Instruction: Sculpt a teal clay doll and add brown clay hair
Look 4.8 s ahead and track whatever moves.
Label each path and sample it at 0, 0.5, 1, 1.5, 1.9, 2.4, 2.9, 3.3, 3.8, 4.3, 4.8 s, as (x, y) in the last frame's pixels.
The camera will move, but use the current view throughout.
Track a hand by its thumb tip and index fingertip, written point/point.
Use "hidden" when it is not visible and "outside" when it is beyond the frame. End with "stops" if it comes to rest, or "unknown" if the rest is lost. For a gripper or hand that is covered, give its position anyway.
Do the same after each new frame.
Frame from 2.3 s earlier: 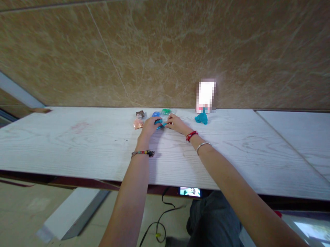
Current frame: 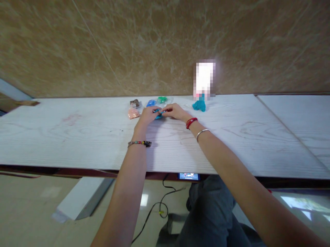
bag of teal clay: (159, 114) (158, 114) (155, 109) (150, 111) stops
small piece of teal clay: hidden hidden (171, 104) hidden hidden hidden hidden hidden (216, 128) hidden hidden
left hand: (160, 112)/(162, 110) (159, 112)/(161, 109) (152, 111)/(153, 103) (166, 107)/(171, 101) (190, 119)/(192, 119) (191, 117)/(193, 116) (196, 121)/(197, 120) (196, 120)/(197, 119) (194, 120)/(196, 119) (194, 120)/(196, 118) (192, 119)/(194, 117)
right hand: (162, 115)/(160, 114) (163, 113)/(165, 112) (170, 102)/(169, 101) (208, 122)/(204, 122) (206, 127)/(201, 123) (207, 124)/(205, 125) (216, 129)/(208, 123) (216, 132)/(207, 124) (217, 131)/(209, 124) (217, 132)/(208, 123) (218, 135)/(208, 126)

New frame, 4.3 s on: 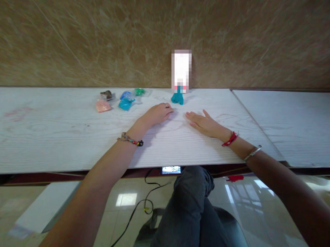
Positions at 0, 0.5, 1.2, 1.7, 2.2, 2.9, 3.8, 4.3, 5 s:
small piece of teal clay: hidden hidden hidden hidden hidden (195, 119) (193, 119) (191, 118) (188, 120)

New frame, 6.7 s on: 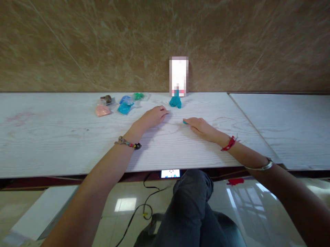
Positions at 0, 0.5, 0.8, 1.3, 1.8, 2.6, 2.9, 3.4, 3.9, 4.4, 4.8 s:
teal clay doll: (176, 101) (176, 101) (176, 101) (176, 101) (176, 101) (177, 94) (182, 102) (187, 101) (186, 100) (184, 102) (184, 98)
small piece of teal clay: (185, 122) (183, 125) (183, 125) (184, 123) (184, 117) (185, 121) (189, 108) hidden hidden hidden hidden
left hand: (165, 116)/(169, 114) (165, 116)/(169, 114) (165, 116)/(169, 114) (165, 116)/(169, 114) (169, 103)/(168, 98) (178, 91)/(176, 93) (184, 97)/(182, 99) (188, 99)/(187, 99) (187, 98)/(185, 99) (185, 97)/(183, 99) (184, 98)/(182, 96)
right hand: (190, 127)/(182, 122) (190, 131)/(182, 126) (191, 131)/(182, 127) (187, 133)/(181, 127) (181, 120)/(180, 121) (184, 119)/(184, 120) (190, 105)/(190, 107) (192, 105)/(191, 108) (190, 107)/(188, 110) (191, 108)/(183, 104) (200, 103)/(191, 98)

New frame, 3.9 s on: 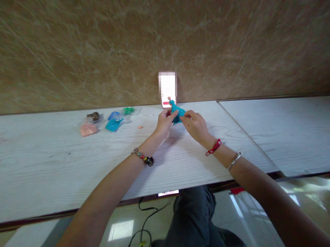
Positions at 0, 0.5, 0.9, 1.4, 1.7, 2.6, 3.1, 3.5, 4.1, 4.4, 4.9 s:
teal clay doll: (177, 113) (175, 115) (174, 111) (177, 120) (176, 120) (176, 120) (176, 122) stops
small scrap of peach clay: (141, 128) (141, 128) (141, 128) (141, 128) (141, 128) (141, 128) (141, 128) (141, 128) (138, 128) (137, 128) (134, 129)
left hand: (178, 111)/(176, 111) (175, 110)/(174, 111) (175, 111)/(173, 109) (177, 120)/(176, 117) (177, 123)/(176, 119) (177, 130)/(177, 115) (172, 120)/(174, 114) (173, 122)/(174, 118) (160, 115)/(162, 115) (144, 122)/(145, 118) (116, 131)/(122, 129)
right hand: (182, 119)/(180, 122) (183, 121)/(175, 117) (191, 115)/(182, 110) (180, 125)/(178, 118) (181, 125)/(178, 118) (181, 127)/(177, 116) (180, 123)/(176, 118) (181, 120)/(178, 115) (186, 114)/(183, 112) (176, 128)/(170, 127) (136, 129)/(135, 130)

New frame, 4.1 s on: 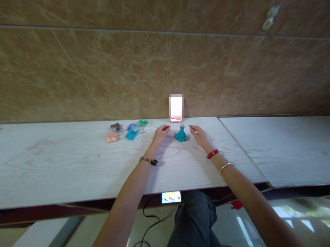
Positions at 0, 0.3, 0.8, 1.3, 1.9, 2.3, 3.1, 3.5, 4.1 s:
bag of teal clay: (132, 134) (132, 134) (132, 134) (132, 136) (127, 136) (109, 132) stops
bag of peach clay: (112, 137) (112, 137) (112, 137) (112, 137) (112, 137) (112, 139) (114, 138) (123, 131) (126, 133)
left hand: (170, 128)/(171, 128) (156, 133)/(157, 130) (135, 140)/(138, 138) (138, 139)/(134, 130) (132, 137)/(133, 133) (110, 134)/(103, 131) (116, 135)/(105, 130) (126, 132)/(120, 121) (131, 135)/(124, 121)
right hand: (191, 128)/(188, 127) (182, 140)/(178, 138) (149, 139)/(148, 139) (151, 137)/(146, 136) (141, 136)/(140, 134) (139, 127)/(136, 125) (138, 126)/(138, 124) (132, 123)/(131, 124) (129, 129)/(127, 129)

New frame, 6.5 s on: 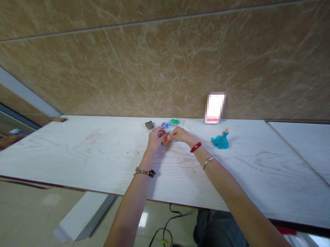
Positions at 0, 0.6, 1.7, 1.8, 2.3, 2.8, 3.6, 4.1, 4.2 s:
bag of brown clay: (150, 125) (150, 125) (147, 126) (147, 126) (149, 122) (200, 145) (216, 143) stops
left hand: (167, 135)/(166, 128) (156, 129)/(157, 126) (145, 131)/(144, 126) (145, 131)/(145, 127) (147, 124)/(148, 119) (194, 146)/(195, 136) (208, 149)/(207, 145) (205, 147)/(207, 147) (206, 148)/(207, 148)
right hand: (171, 138)/(173, 141) (175, 132)/(173, 127) (153, 129)/(151, 130) (153, 129)/(151, 129) (155, 122)/(154, 123) (209, 146)/(210, 147) (208, 148)/(209, 149) stops

